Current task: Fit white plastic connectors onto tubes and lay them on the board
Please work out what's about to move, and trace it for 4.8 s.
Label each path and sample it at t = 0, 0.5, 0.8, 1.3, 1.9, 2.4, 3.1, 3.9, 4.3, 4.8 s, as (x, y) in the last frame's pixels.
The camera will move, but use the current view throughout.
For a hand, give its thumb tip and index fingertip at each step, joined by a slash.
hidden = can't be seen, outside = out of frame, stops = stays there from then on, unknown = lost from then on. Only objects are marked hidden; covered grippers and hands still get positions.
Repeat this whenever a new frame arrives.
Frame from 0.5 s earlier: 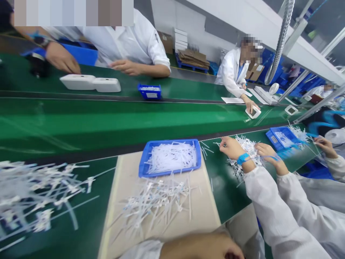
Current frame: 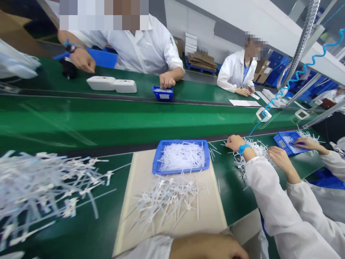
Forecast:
white connector with clear tubes: (226, 143) (224, 146) (225, 144) (232, 140) (229, 181) (227, 180) (223, 180) (227, 189) (229, 189) (227, 189)
right hand: (262, 149)/(265, 157) (222, 141)/(224, 144) (223, 144)/(225, 146) (236, 148)/(235, 149) (243, 192)/(242, 196) (249, 184)/(247, 189) (250, 188)/(249, 185) (242, 189)/(241, 188) (234, 187)/(233, 188) (231, 190)/(229, 191)

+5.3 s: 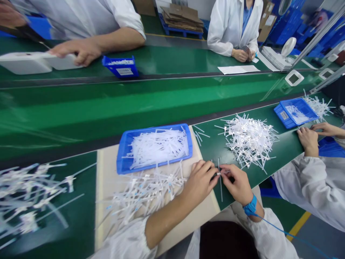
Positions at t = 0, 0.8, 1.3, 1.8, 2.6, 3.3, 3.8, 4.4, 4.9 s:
white connector with clear tubes: (219, 173) (219, 173) (221, 171) (220, 174) (220, 173) (222, 169) (226, 178) stops
left hand: (216, 176)/(216, 177) (219, 176)/(218, 176) (220, 175)/(217, 176) (220, 175)/(216, 179) (220, 176)/(216, 180) (219, 171)/(219, 171) (224, 178)/(225, 180) (219, 178)/(221, 178) (221, 181)/(222, 177)
right hand: (223, 176)/(218, 170) (221, 175)/(217, 171) (224, 173)/(221, 175) (223, 174)/(223, 179) (223, 174)/(223, 178) (233, 167)/(228, 162) (225, 182)/(223, 170) (222, 181)/(219, 170) (223, 179)/(221, 168)

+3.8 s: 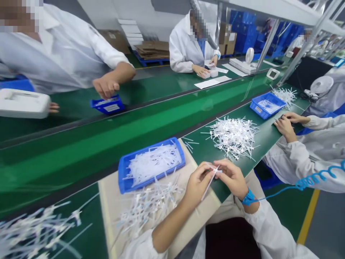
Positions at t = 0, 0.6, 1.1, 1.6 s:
left hand: (214, 170)/(216, 173) (211, 173)/(213, 172) (214, 174)/(215, 171) (242, 234)/(243, 225)

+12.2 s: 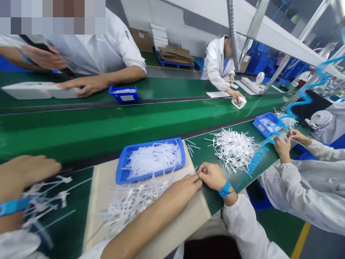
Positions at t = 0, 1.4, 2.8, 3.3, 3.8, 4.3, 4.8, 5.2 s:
white connector with clear tubes: (198, 173) (205, 185) (211, 186) stops
right hand: (200, 173)/(199, 175) (219, 179)/(217, 180) (214, 185)/(212, 186) (213, 184)/(210, 180) (214, 186)/(210, 174) (213, 186)/(206, 181) (215, 185)/(212, 190) (213, 186)/(212, 191)

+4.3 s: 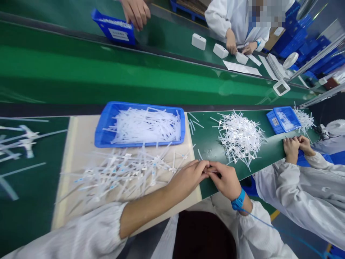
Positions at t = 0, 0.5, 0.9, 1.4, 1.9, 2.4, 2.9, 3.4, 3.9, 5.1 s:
white connector with clear tubes: (206, 170) (208, 171) (208, 172) (210, 170) (212, 169) (211, 170) (210, 170) (210, 171) (210, 172) (209, 180)
left hand: (205, 173)/(206, 170) (206, 172)/(207, 171) (205, 172)/(205, 173) (207, 171)/(209, 168) (211, 170)/(210, 169) (208, 172)/(207, 172) (209, 172)/(208, 174) (208, 171)/(208, 174) (207, 170)/(204, 174) (207, 176)/(209, 182)
right hand: (210, 172)/(204, 165) (212, 172)/(208, 176) (210, 172)/(208, 177) (215, 172)/(209, 170) (210, 174)/(209, 163) (212, 174)/(208, 167) (211, 173)/(209, 173) (211, 173)/(209, 171) (215, 174)/(214, 169) (209, 180)/(206, 178)

